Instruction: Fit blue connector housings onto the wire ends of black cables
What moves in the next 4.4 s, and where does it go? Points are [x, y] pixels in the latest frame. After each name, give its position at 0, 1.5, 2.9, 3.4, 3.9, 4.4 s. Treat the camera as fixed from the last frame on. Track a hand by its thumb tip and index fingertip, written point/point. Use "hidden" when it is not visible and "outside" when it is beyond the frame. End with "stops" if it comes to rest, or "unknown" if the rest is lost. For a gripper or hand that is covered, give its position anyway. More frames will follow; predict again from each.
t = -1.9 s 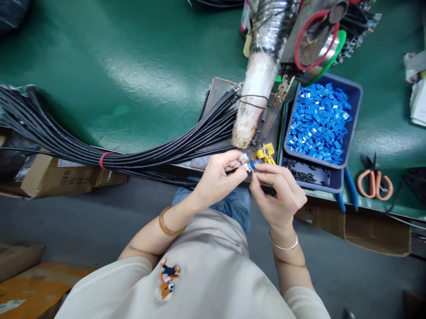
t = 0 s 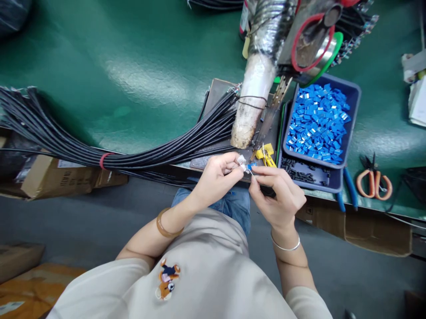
single black cable: [171, 181] [181, 183] [164, 182] [165, 183] [158, 184] [163, 181]
blue connector housing: [250, 167] hidden [252, 179] [249, 191] [250, 180] [252, 176]
thin solder wire: [252, 174] [318, 191] [264, 163] [269, 159] [260, 166] [265, 161]
left hand: [247, 169]/[242, 175] [233, 225]/[233, 240] [244, 191]/[239, 192] [247, 197]/[245, 201] [246, 190]/[238, 191] [243, 191]/[240, 194]
right hand: [254, 177]/[254, 182] [351, 224]/[345, 225] [249, 189]/[248, 190] [255, 195]/[253, 201] [250, 187]/[248, 186] [250, 187]/[249, 191]

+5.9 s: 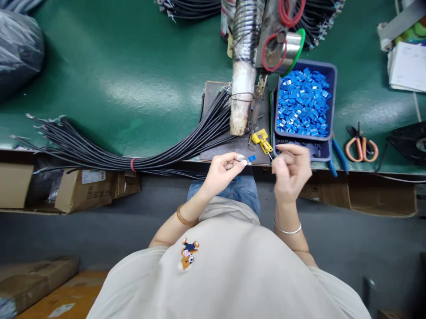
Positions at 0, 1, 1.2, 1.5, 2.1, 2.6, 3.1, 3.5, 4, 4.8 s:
blue connector housing: [252, 159] [251, 145] [251, 145] [251, 146] [251, 149] [250, 156] [253, 157] [252, 150] stops
thin solder wire: [269, 153] [254, 152] [254, 152] [253, 152] [255, 153] [257, 146] [255, 146] [257, 153] stops
left hand: [252, 162]/[245, 165] [249, 147]/[244, 151] [250, 148]/[244, 152] [251, 149]/[245, 152] [253, 152]/[247, 154] [253, 159]/[246, 162] [252, 161]/[247, 161] [250, 153]/[244, 156] [250, 149]/[244, 152] [251, 149]/[244, 154]
right hand: [275, 156]/[276, 151] [255, 157]/[255, 160] [255, 158]/[256, 161] [255, 156]/[254, 159] [257, 159]/[256, 161] [256, 162]/[251, 154] [259, 157]/[258, 160] [259, 158]/[261, 158] [256, 157]/[256, 157] [256, 159]/[255, 159]

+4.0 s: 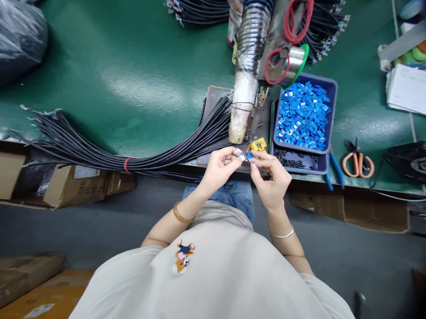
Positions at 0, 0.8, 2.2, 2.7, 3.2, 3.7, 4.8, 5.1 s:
thin solder wire: [250, 161] [251, 163] [250, 163] [250, 163] [251, 162] [250, 163] [288, 155] [262, 157]
left hand: [247, 158]/[242, 161] [248, 158]/[241, 162] [252, 158]/[244, 163] [250, 157]/[243, 162] [251, 158]/[244, 163] [248, 158]/[242, 164] [239, 215]/[241, 218] [226, 171]/[224, 172]
right hand: [252, 166]/[253, 167] [252, 168]/[252, 169] [252, 167]/[250, 168] [252, 165]/[250, 167] [253, 166]/[251, 168] [252, 166]/[250, 168] [287, 183]/[280, 182] [254, 176]/[250, 177]

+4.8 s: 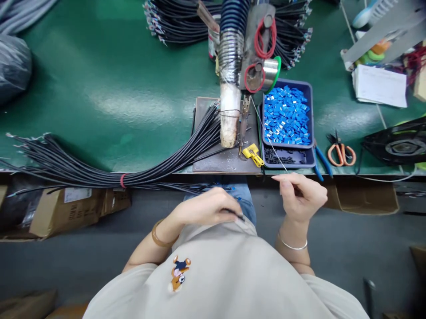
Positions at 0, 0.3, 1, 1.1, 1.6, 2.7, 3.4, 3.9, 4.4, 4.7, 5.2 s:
thin solder wire: [276, 153] [254, 158] [249, 138] [251, 135] [248, 138] [249, 147] stops
left hand: [239, 216]/[241, 219] [221, 175]/[220, 177] [237, 178]/[235, 185] [237, 178]/[234, 186] [238, 183]/[233, 185] [240, 180]/[239, 185] [239, 176]/[235, 179] [238, 176]/[234, 169] [238, 178]/[239, 177] [237, 175]/[234, 177] [238, 176]/[234, 179]
right hand: [279, 179]/[272, 179] [249, 177]/[245, 178] [238, 176]/[236, 173] [238, 176]/[236, 174] [239, 177]/[237, 178] [246, 176]/[247, 182] [244, 173]/[241, 170] [251, 170]/[245, 168] [244, 177]/[237, 172] [248, 171]/[245, 170] [242, 174]/[242, 178]

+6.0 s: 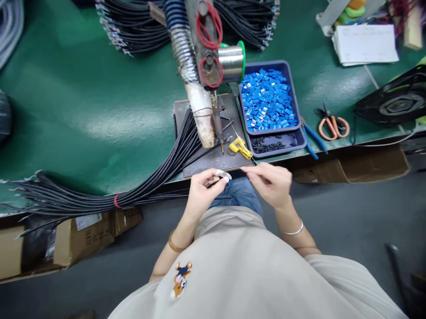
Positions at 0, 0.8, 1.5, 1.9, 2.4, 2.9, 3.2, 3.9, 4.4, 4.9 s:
thin solder wire: [241, 144] [248, 114] [235, 144] [233, 149] [231, 147] [237, 145] [240, 162] stops
orange-handled scissors: [331, 125] [331, 125] [331, 125] [331, 125] [331, 125] [331, 125] [331, 124] [333, 139] [253, 189] [250, 190]
left hand: [231, 180]/[230, 181] [221, 176]/[219, 177] [230, 172]/[228, 175] [230, 172]/[227, 177] [231, 178]/[228, 172] [232, 176]/[227, 176] [228, 172]/[223, 174] [229, 176]/[225, 178] [231, 181]/[225, 182] [229, 177]/[224, 182]
right hand: [250, 170]/[241, 168] [266, 141]/[264, 141] [242, 168]/[241, 167] [233, 169]/[231, 169] [232, 174]/[232, 174] [251, 167]/[248, 158] [321, 131]/[331, 131] [319, 137]/[325, 138] [241, 196]/[260, 190] [238, 195]/[258, 193]

